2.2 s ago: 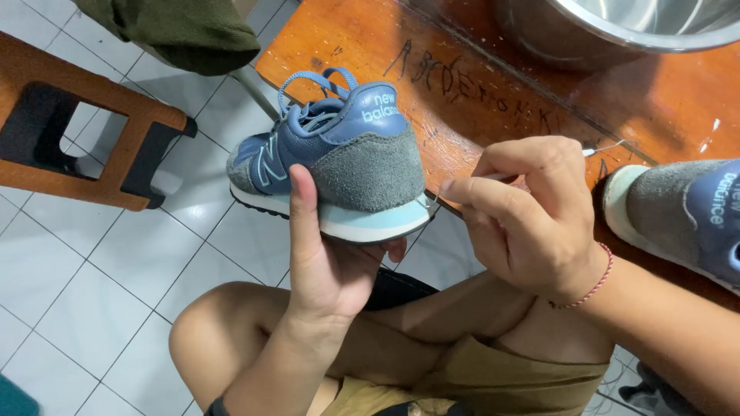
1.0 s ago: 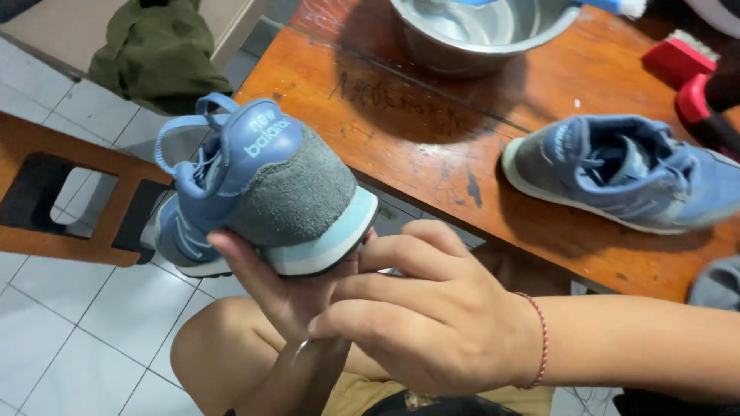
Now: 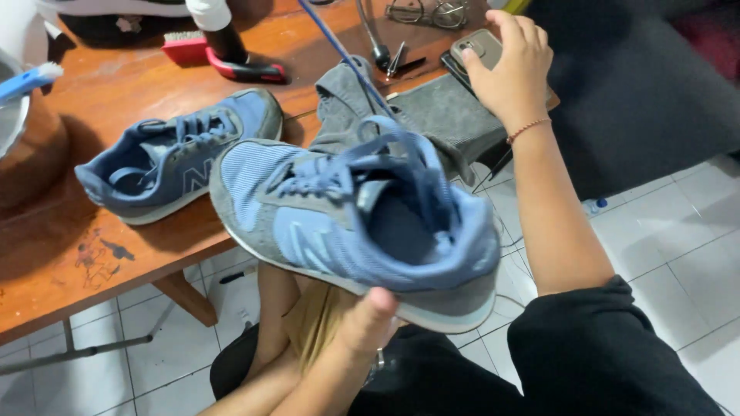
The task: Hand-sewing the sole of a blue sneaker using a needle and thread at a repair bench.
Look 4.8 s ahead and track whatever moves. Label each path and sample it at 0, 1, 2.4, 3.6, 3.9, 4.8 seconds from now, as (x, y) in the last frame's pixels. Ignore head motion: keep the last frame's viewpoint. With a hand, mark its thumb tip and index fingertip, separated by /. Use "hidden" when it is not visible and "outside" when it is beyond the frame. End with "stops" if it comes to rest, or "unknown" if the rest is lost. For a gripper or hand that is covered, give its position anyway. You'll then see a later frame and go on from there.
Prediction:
blue and grey sneaker: (358, 225) (436, 208) (450, 224) (435, 221) (423, 222) (362, 242)
thin metal hooked needle tool: (379, 356) (470, 304) (470, 325) (450, 326) (443, 333) (400, 347)
phone in beige case: (495, 67) (485, 70) (488, 65) (472, 66) stops
left hand: (386, 293)/(425, 240) (498, 261)/(482, 219) (505, 281)/(476, 223) (481, 281)/(471, 220) (465, 282)/(486, 250) (416, 299)/(462, 261)
right hand: (468, 52)/(486, 17) (450, 66)/(465, 34) (456, 65)/(470, 27) (443, 68)/(454, 42) (442, 71)/(458, 31) (450, 74)/(461, 22)

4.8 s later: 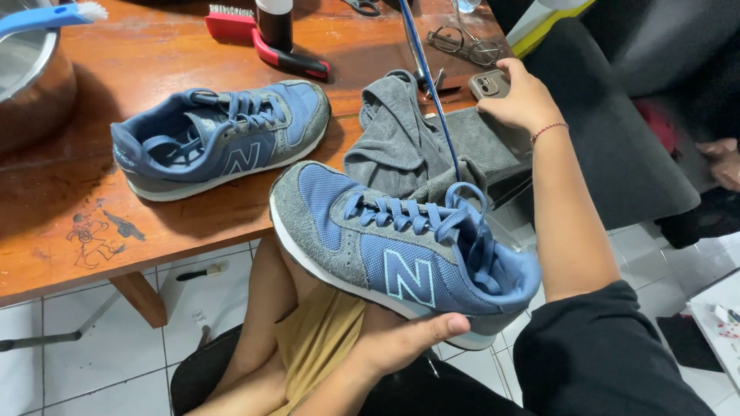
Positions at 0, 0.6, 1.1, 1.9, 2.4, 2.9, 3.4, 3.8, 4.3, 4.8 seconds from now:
blue and grey sneaker: (399, 252) (278, 275) (106, 378) outside (91, 364) (210, 363) outside outside outside outside
thin metal hooked needle tool: (431, 362) (351, 383) (250, 409) (120, 278) hidden hidden hidden hidden outside outside
left hand: (463, 315)/(490, 283) (364, 315)/(319, 273) (179, 392)/(172, 310) outside (193, 365)/(115, 328) outside/(248, 361) outside outside outside outside
right hand: (481, 108)/(497, 63) (549, 156)/(550, 162) outside/(238, 412) (112, 290)/(82, 279) (233, 384)/(228, 261) (334, 342)/(332, 259) outside/(357, 358) outside outside outside

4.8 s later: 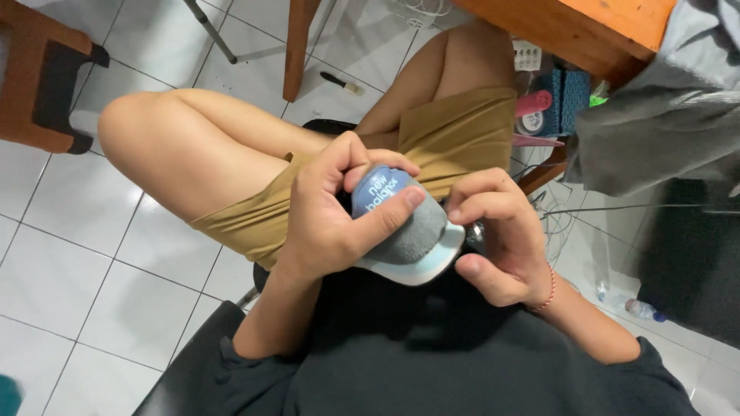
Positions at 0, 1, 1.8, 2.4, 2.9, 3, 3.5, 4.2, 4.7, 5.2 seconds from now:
blue and grey sneaker: (402, 225) (398, 204) (399, 209) (401, 212) stops
thin metal hooked needle tool: (491, 225) (525, 206) (519, 213) (532, 200) (526, 200) (526, 200) (527, 201) (530, 200) stops
left hand: (418, 196)/(351, 192) (422, 183)/(410, 148) (426, 189)/(413, 160) (429, 198)/(415, 168) stops
right hand: (463, 259)/(458, 220) (502, 207)/(503, 184) (485, 208)/(469, 209) (494, 201)/(462, 216) (487, 204)/(459, 214) (486, 208)/(458, 217) (485, 207)/(457, 220) (483, 208)/(459, 217) (490, 204)/(464, 216) (486, 202)/(462, 215)

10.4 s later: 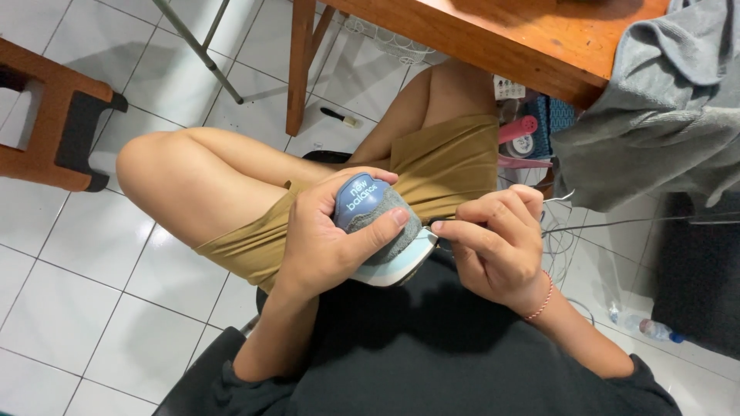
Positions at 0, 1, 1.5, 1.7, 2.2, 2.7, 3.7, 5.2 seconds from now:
thin metal hooked needle tool: (497, 214) (492, 216) (477, 217) (475, 218) (480, 217) (479, 216) (475, 217) (488, 212)
right hand: (456, 216)/(434, 227) (450, 223)/(433, 231) (438, 229)/(427, 237) (438, 230)/(427, 236) (440, 224)/(430, 227) (439, 225)/(429, 230) (436, 233)/(426, 238) (444, 225)/(434, 235)

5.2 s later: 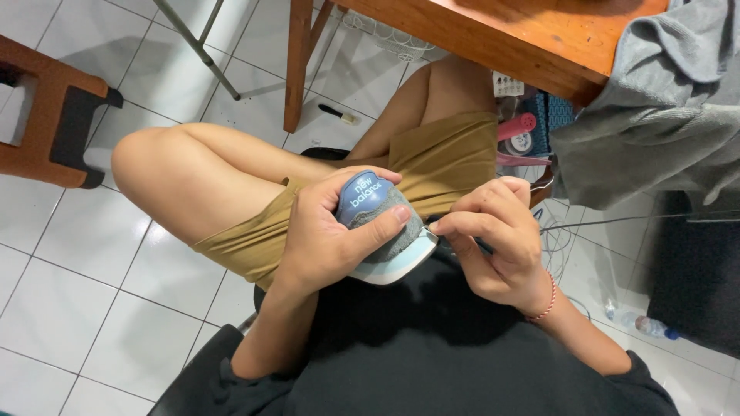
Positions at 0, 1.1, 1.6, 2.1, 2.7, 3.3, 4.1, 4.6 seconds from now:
thin metal hooked needle tool: (488, 208) (489, 210) (490, 210) (477, 212) (478, 210) (479, 211) (472, 211) (468, 213)
left hand: (405, 214)/(395, 189) (404, 215)/(395, 190) (406, 217)/(398, 190) (404, 216)/(394, 193) (398, 213)/(391, 188) (398, 215)/(391, 191) (397, 208)/(390, 185) (393, 209)/(383, 180)

